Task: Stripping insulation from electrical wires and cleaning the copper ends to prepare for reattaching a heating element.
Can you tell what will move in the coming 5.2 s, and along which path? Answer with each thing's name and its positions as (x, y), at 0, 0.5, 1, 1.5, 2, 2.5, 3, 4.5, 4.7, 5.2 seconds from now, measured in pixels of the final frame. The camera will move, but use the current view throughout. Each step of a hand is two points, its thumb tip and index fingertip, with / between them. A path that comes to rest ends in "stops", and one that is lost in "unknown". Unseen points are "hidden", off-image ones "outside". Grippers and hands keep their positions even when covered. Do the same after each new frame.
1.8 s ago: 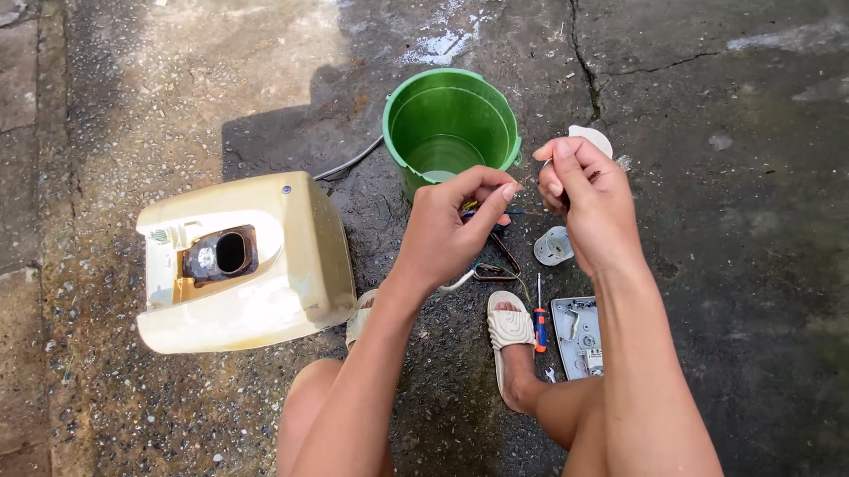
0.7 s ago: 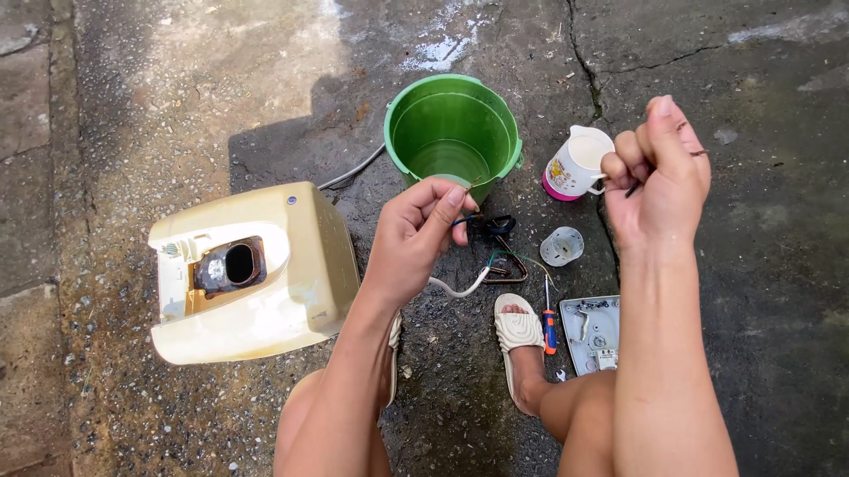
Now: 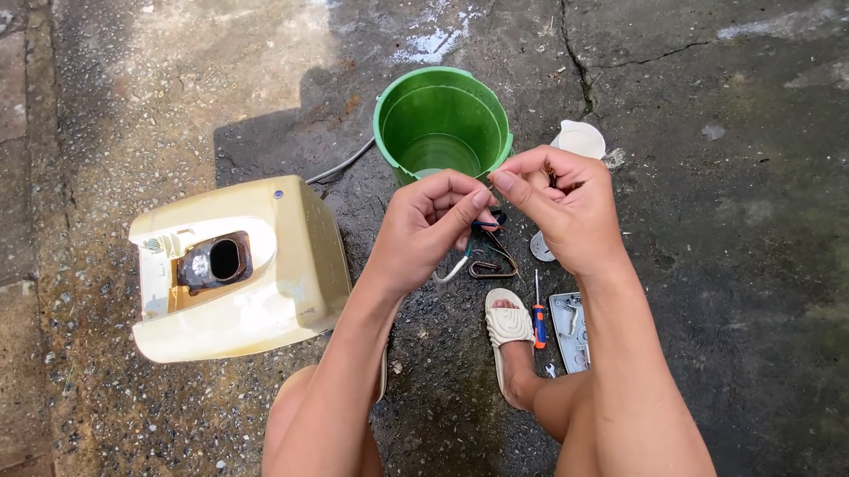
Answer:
grey cable with colored wires: (443, 276) (467, 227) (440, 286) (479, 225) (427, 285) (395, 267) (410, 163) (412, 272) (422, 266) (416, 252)
short black and green wire pieces: (554, 179) (562, 185) (584, 178) (563, 175) (551, 174) (563, 174) (552, 176) (583, 179) (555, 189) (549, 200)
left hand: (484, 193)/(492, 196) (479, 187)/(493, 198) (486, 191)/(497, 203) (487, 193)/(495, 193) (471, 176)/(486, 197) (404, 148)/(420, 162) (436, 155)/(436, 157) (469, 184)/(472, 196) (476, 183)/(476, 191) (451, 168)/(457, 178)
right hand: (500, 180)/(500, 175) (504, 174)/(503, 170) (548, 147)/(515, 154) (505, 170)/(508, 173) (496, 160)/(497, 163) (504, 163)/(507, 153) (485, 183)/(487, 158) (544, 146)/(517, 156) (500, 172)/(495, 178) (541, 132)/(502, 141)

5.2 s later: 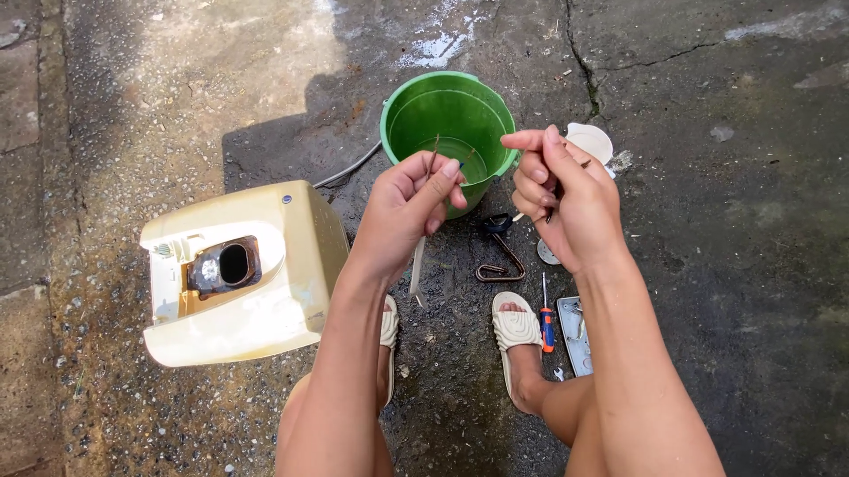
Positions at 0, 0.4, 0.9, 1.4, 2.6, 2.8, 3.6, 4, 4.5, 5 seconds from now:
grey cable with colored wires: (421, 252) (458, 198) (443, 197) (436, 197) (441, 246) (438, 247) (442, 248) stops
short black and green wire pieces: (553, 200) (530, 184) (497, 162) (490, 160) (487, 159) stops
left hand: (455, 168)/(462, 179) (529, 210)/(478, 206) (495, 189)/(487, 170) (489, 184)/(480, 164) (484, 185)/(473, 159) (485, 185)/(473, 161) (492, 182)/(484, 169) (492, 187)/(487, 175) (488, 186)/(481, 175) (491, 182)/(481, 169)
right hand: (546, 133)/(507, 142) (551, 128)/(487, 139) (551, 125)/(497, 139) (512, 161)/(512, 163) (512, 167)/(509, 161) (511, 168)/(508, 163) (521, 162)/(512, 158) (525, 153)/(509, 156) (508, 164)/(504, 161) (508, 164)/(500, 154)

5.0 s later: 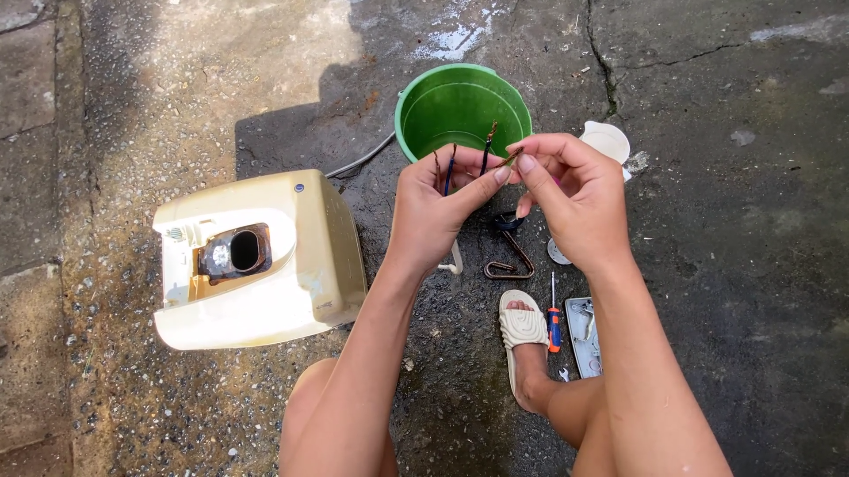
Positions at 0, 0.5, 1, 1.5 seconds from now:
grey cable with colored wires: (455, 249) (457, 255) (463, 265) (464, 270)

